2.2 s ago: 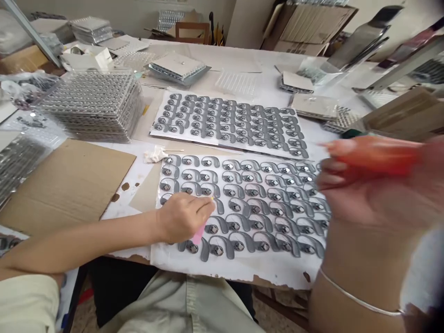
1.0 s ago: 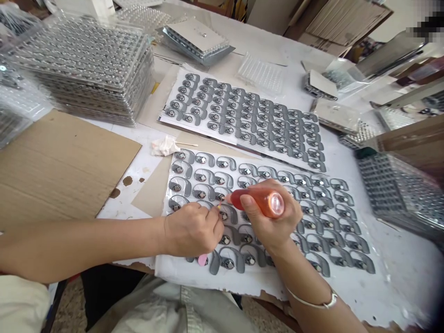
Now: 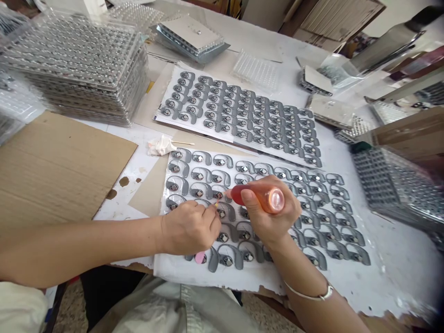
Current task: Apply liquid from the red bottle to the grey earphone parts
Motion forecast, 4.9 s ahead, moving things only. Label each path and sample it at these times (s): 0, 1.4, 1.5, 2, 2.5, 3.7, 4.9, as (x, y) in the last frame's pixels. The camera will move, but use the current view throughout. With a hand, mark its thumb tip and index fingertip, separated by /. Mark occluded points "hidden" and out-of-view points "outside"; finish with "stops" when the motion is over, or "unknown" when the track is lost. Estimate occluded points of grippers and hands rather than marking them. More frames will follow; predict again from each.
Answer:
red squeeze bottle with needle tip: (257, 196) (259, 204) (259, 205) (259, 207) (259, 207) (256, 211) (313, 237)
thin pink pick tool: (206, 239) (204, 236) (203, 233) (201, 213) (200, 210) (198, 194) (198, 253)
left hand: (215, 218)/(214, 216) (212, 219)/(212, 216) (211, 217)/(210, 216) (210, 206)/(214, 209) (212, 205)/(214, 207) (208, 197)/(211, 200) (213, 235)/(217, 235)
right hand: (241, 188)/(248, 191) (242, 196)/(253, 196) (242, 196)/(253, 197) (241, 200)/(253, 201) (242, 199)/(254, 199) (237, 204)/(252, 202) (309, 226)/(302, 224)

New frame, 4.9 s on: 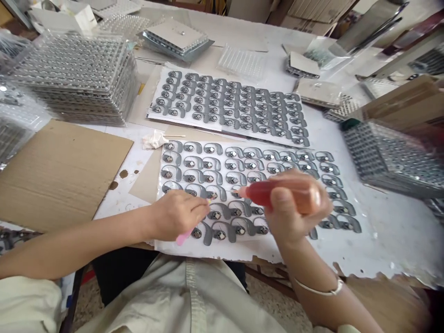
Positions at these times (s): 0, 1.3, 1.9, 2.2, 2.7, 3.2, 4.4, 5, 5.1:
red squeeze bottle with needle tip: (281, 194) (246, 198) (249, 196) (248, 196) (250, 198) (255, 199) (250, 204) (247, 206) (246, 206)
thin pink pick tool: (192, 225) (194, 227) (192, 228) (193, 227) (193, 227) (193, 227) (189, 216) (188, 198) (189, 197)
left hand: (204, 209)/(208, 210) (206, 213)/(207, 212) (204, 212)/(207, 212) (205, 212)/(208, 211) (204, 212)/(207, 211) (205, 212)/(207, 211) (200, 206)/(206, 208) (203, 199)/(205, 200) (202, 199)/(204, 200)
right hand: (276, 185)/(274, 186) (230, 194)/(239, 190) (233, 191)/(242, 189) (232, 191)/(240, 189) (232, 191)/(242, 193) (237, 192)/(248, 195) (232, 197)/(243, 199) (230, 199)/(241, 199) (230, 200)/(240, 198)

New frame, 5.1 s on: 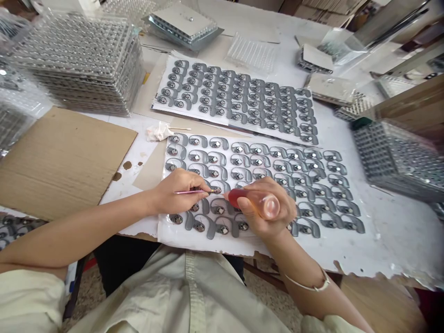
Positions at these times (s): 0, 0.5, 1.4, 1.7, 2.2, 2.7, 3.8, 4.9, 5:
red squeeze bottle with needle tip: (253, 202) (251, 201) (291, 214) (290, 222) (260, 220) (257, 219) (261, 218) (265, 222) (266, 223)
thin pink pick tool: (193, 191) (193, 190) (201, 255) (202, 256) stops
left hand: (207, 193)/(209, 195) (206, 193)/(209, 195) (215, 236)/(220, 234) (214, 240)/(217, 234) stops
right hand: (236, 195)/(247, 194) (235, 195)/(245, 194) (293, 210)/(279, 202) (283, 219)/(280, 207) (242, 213)/(254, 208) (238, 210)/(251, 209) (241, 209)/(257, 208) (246, 211)/(260, 211) (246, 212)/(261, 212)

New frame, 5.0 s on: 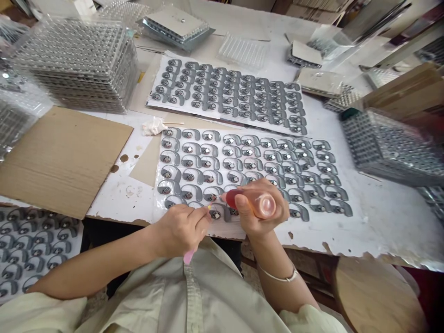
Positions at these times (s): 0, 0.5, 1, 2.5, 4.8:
thin pink pick tool: (196, 239) (191, 229) (187, 211) (184, 200) (209, 193)
left hand: (207, 223)/(209, 218) (200, 215)/(205, 219) (202, 207)/(205, 209) (200, 203)/(202, 203) (213, 185)/(224, 189)

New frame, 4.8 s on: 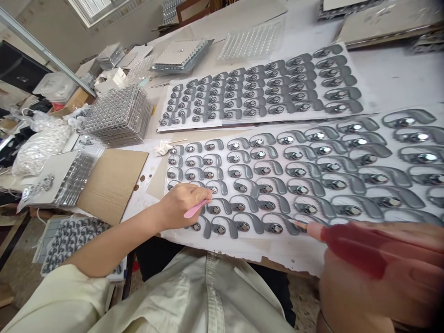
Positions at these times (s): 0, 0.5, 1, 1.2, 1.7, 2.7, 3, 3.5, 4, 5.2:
red squeeze bottle with needle tip: hidden hidden (425, 250) (348, 240) (243, 238) (232, 241) (231, 242) (234, 244) (238, 252) (233, 276)
thin pink pick tool: (197, 207) (177, 204) (170, 221) (175, 265) (193, 283) (193, 280) (193, 280) (195, 278) (195, 276) (188, 276)
left hand: (203, 199)/(212, 203) (198, 202)/(201, 198) (192, 219)/(192, 209) (199, 244)/(204, 244) (203, 257)/(213, 257) (202, 253)/(211, 254) (202, 253)/(211, 254) (204, 254)/(211, 253) (203, 253)/(211, 253) (197, 252)/(210, 256)

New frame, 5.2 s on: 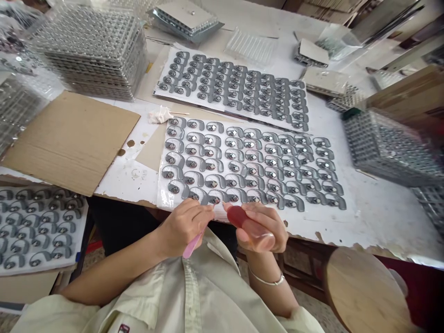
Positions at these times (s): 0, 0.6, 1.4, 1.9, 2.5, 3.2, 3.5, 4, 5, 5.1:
red squeeze bottle with needle tip: (250, 228) (249, 234) hidden hidden (251, 230) (252, 230) (249, 229) (279, 225) (281, 204) (277, 203)
thin pink pick tool: (196, 237) (196, 236) (188, 233) (170, 217) (170, 217) (170, 216) (171, 216) (170, 214) (227, 242) (227, 242)
left hand: (203, 217)/(219, 219) (204, 216)/(216, 218) (201, 213)/(212, 212) (189, 200)/(194, 197) (188, 200)/(193, 197) (189, 200)/(193, 197) (188, 200)/(192, 196) (188, 199)/(192, 195) (233, 216)/(241, 216) (233, 216)/(241, 216)

